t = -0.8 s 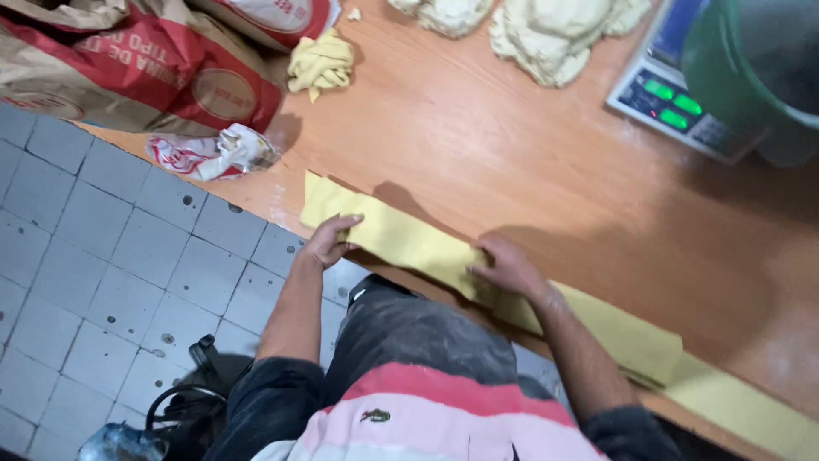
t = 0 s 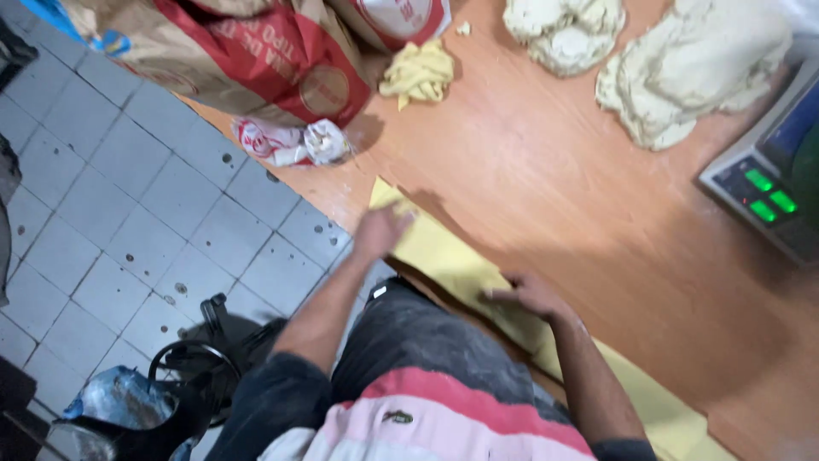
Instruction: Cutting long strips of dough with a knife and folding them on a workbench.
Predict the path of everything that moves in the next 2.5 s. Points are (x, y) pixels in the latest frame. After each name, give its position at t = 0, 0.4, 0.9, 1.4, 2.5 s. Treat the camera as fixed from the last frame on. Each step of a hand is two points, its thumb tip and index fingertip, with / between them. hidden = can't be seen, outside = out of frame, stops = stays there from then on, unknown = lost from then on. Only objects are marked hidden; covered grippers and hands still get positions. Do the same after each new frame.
long yellow dough strip: (454, 265) (446, 259) (444, 255) (444, 256) (487, 274)
left hand: (413, 214)/(400, 204) (398, 201)/(387, 196) (404, 202)/(379, 198) (431, 222)/(425, 199) (482, 279)/(496, 237)
right hand: (485, 296)/(488, 291) (470, 280)/(478, 275) (465, 272)/(472, 262) (450, 257)/(454, 248) (507, 278)/(515, 271)

